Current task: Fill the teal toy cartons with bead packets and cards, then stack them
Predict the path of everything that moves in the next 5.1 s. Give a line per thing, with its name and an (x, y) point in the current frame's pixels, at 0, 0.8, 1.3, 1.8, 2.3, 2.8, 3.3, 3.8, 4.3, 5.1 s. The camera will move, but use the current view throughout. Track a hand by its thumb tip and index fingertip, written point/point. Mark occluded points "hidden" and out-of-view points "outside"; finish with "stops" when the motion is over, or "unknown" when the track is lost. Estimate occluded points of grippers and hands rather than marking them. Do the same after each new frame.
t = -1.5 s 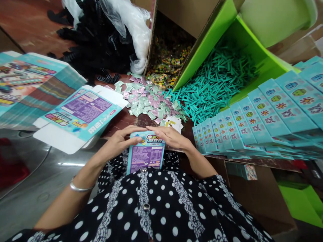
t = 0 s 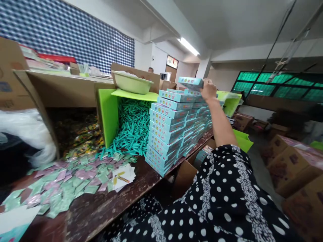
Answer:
teal toy carton: (13, 227) outside outside outside (49, 227) (89, 229) (90, 232) (87, 234) (89, 236) outside
right hand: (200, 86)/(202, 82) (157, 146)/(146, 143) outside/(19, 202) outside (81, 184)/(73, 168) (86, 189)/(92, 196) (75, 207)/(84, 201) (73, 204)/(70, 214) (88, 209)/(74, 211) (105, 202)/(106, 191)

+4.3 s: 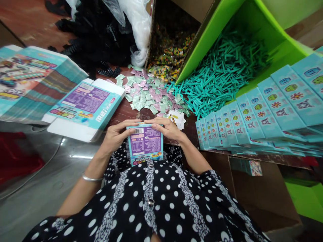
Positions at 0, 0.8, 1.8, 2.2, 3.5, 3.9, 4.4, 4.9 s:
teal toy carton: (146, 143) (129, 152) (126, 145) (127, 145) (127, 144) (129, 131) (134, 132) (134, 130)
white picture card: (176, 120) (177, 119) (174, 90) (117, 60) (122, 72) (140, 95) hidden hidden
small pink sachet: hidden hidden hidden hidden (127, 81) (148, 98) hidden hidden
left hand: (136, 129)/(138, 125) (138, 137)/(135, 133) (136, 126)/(131, 128) (136, 125)/(131, 130) (136, 125)/(130, 130) (130, 111)/(125, 118) (131, 112)/(131, 118) (131, 114)/(130, 118)
right hand: (151, 127)/(144, 119) (160, 131)/(163, 123) (179, 94)/(173, 90) (126, 65)/(124, 69) (126, 76)/(126, 78) (142, 95)/(141, 91) (125, 76)/(122, 78) (120, 70)/(116, 74)

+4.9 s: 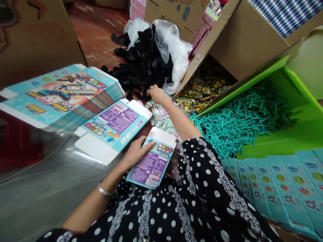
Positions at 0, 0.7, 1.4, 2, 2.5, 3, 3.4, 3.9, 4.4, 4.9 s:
teal toy carton: (152, 160) (155, 162) (156, 159) (153, 160) (154, 164) (159, 183) (163, 204) (155, 172) (155, 167) (147, 166)
black plastic grid piece: (145, 97) (170, 131) hidden hidden hidden (156, 184) hidden hidden hidden hidden
clear packet of colored beads: hidden hidden hidden (190, 112) (179, 129) (210, 135) (211, 141) (222, 136) (175, 137) hidden
left hand: (154, 142)/(151, 144) (160, 143)/(153, 143) (158, 142)/(152, 141) (158, 142)/(151, 136) (162, 146)/(157, 135) (147, 198)/(141, 168) (149, 224)/(148, 196) (149, 175)/(139, 151) (164, 151)/(158, 141) (155, 147)/(149, 143)
right hand: (152, 95)/(148, 96) (180, 138)/(173, 139) (185, 104)/(184, 99) (194, 107)/(188, 107) (177, 121)/(175, 121) (215, 124)/(214, 130) (217, 130)/(216, 135) (235, 124)/(227, 129) (174, 130)/(173, 132) (208, 124)/(203, 120)

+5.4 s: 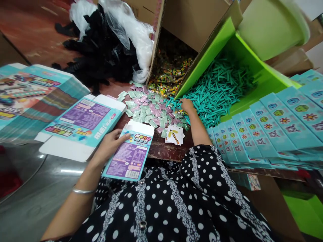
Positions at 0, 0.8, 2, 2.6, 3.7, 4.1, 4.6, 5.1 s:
teal toy carton: (130, 153) (136, 156) (139, 154) (141, 159) (146, 158) (145, 159) (145, 165) (148, 162)
teal plastic stick tool: (179, 102) (143, 122) hidden (136, 135) hidden hidden hidden hidden
left hand: (133, 133)/(129, 134) (139, 133)/(136, 129) (137, 139)/(130, 129) (134, 142)/(129, 132) (140, 145)/(135, 134) (138, 143)/(135, 137) (133, 136)/(124, 140) (144, 137)/(143, 136)
right hand: (182, 106)/(180, 103) (152, 126)/(149, 128) (127, 134)/(139, 141) (152, 138)/(148, 129) (155, 127)/(154, 130) (157, 140)/(153, 134) (153, 139)/(160, 139) (153, 139)/(145, 139)

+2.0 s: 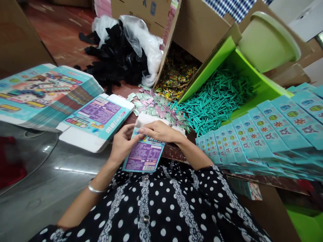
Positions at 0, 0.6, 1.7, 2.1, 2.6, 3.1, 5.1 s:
teal toy carton: (145, 148) (146, 154) (151, 153) (150, 154) (150, 159) (153, 157) outside
left hand: (145, 134)/(138, 126) (141, 137)/(136, 129) (147, 140)/(142, 131) (145, 139)/(142, 134) (141, 131)/(132, 135) (151, 133)/(149, 133) (157, 132)/(156, 130)
right hand: (137, 128)/(146, 137) (157, 135)/(154, 127) (161, 124)/(160, 128) (162, 137)/(158, 133) (159, 135)/(164, 136) (158, 135)/(150, 136) outside

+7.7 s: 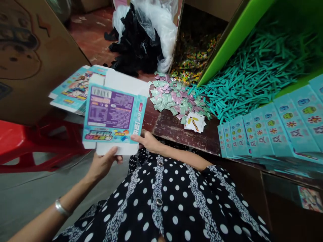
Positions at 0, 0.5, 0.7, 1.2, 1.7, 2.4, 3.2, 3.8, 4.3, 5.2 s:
teal toy carton: (115, 113) (106, 99) (121, 110) (121, 105) (121, 105) (124, 105) (149, 137) (168, 149) (161, 122) (164, 143)
small stack of flat teal cartons: (116, 114) (106, 101) (121, 113) (122, 109) stops
left hand: (122, 148)/(121, 147) (113, 142)/(112, 149) (119, 134)/(120, 135) (110, 124)/(100, 135) (138, 110)/(129, 107) (138, 112)/(130, 108) unknown
right hand: (128, 136)/(128, 137) (125, 133)/(125, 131) (125, 123)/(128, 130) (136, 149)/(136, 150) (142, 149)/(141, 151) (143, 151)/(143, 153) (175, 121)/(173, 109) (173, 168)/(162, 147) (189, 114)/(196, 96) (174, 117)/(178, 121)

